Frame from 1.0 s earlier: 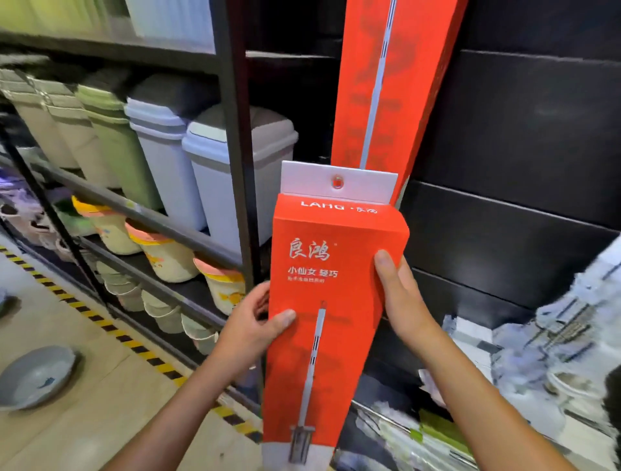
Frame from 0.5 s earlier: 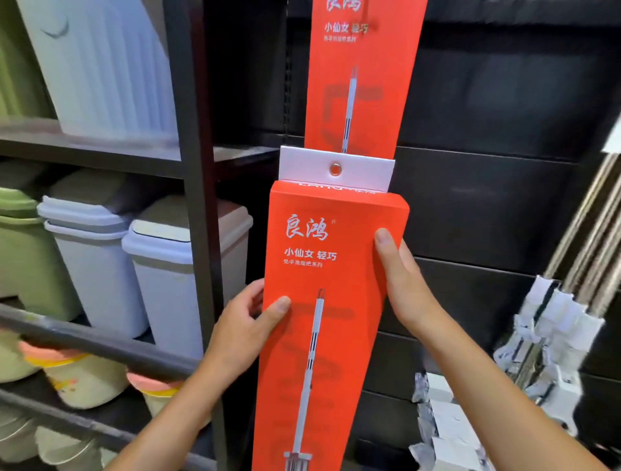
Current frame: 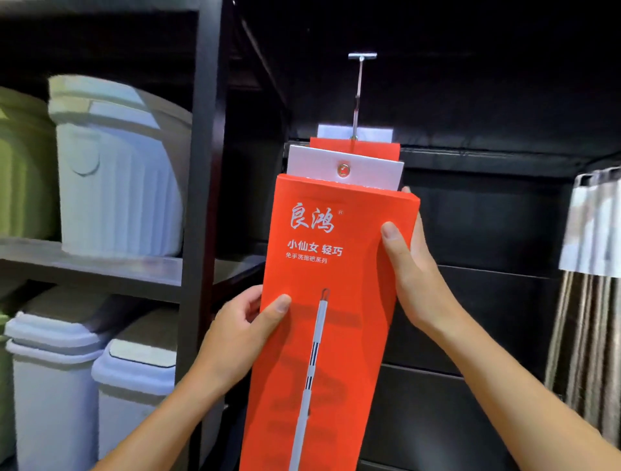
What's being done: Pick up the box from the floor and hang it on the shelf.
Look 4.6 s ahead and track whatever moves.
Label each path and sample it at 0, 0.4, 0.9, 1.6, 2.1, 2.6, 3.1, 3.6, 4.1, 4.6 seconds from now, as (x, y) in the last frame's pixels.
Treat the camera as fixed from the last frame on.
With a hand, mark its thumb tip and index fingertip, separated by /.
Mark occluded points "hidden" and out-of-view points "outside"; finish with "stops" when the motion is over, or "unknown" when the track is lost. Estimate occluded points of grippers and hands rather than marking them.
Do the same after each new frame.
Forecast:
tall red mop box: (318, 364) (334, 290) (341, 276) (333, 283) (339, 288) (319, 297) (310, 299) (309, 299) (309, 300) (315, 304)
left hand: (286, 295)/(292, 291) (300, 204)/(308, 226) (313, 195)/(316, 226) (308, 205)/(300, 209) (305, 224)/(308, 227) (293, 266)/(328, 278) (308, 307)/(314, 296) (311, 306)/(309, 292) (312, 307)/(306, 295) (365, 334)/(351, 280)
right hand: (386, 221)/(396, 185) (394, 126)/(398, 93) (392, 121)/(390, 101) (381, 134)/(377, 128) (404, 183)/(388, 174) (377, 301)/(366, 291) (377, 310)/(377, 297) (374, 309)/(369, 299) (376, 310)/(370, 303) (437, 332)/(431, 314)

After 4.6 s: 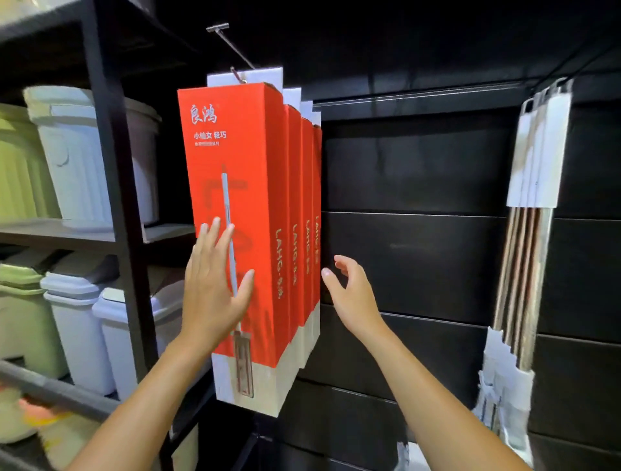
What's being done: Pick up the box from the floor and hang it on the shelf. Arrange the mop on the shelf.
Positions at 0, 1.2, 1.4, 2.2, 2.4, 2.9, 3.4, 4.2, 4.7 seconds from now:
tall red mop box: (243, 253) (311, 285) hidden hidden hidden hidden hidden hidden hidden
white flat mop with steel handle: (521, 388) (523, 389) (521, 385) (498, 398) (500, 401) (492, 405) (480, 409) (475, 403) (502, 381)
left hand: (249, 269)/(227, 225) (534, 333)/(508, 291) (532, 334)/(503, 294) (497, 402)/(510, 419) (499, 403)/(514, 427) (476, 429)/(482, 441) outside outside outside
right hand: (326, 268)/(335, 254) (518, 354)/(530, 333) (516, 356)/(522, 332) (527, 426)/(502, 429) (521, 430)/(494, 429) (525, 441)/(495, 441) outside outside outside

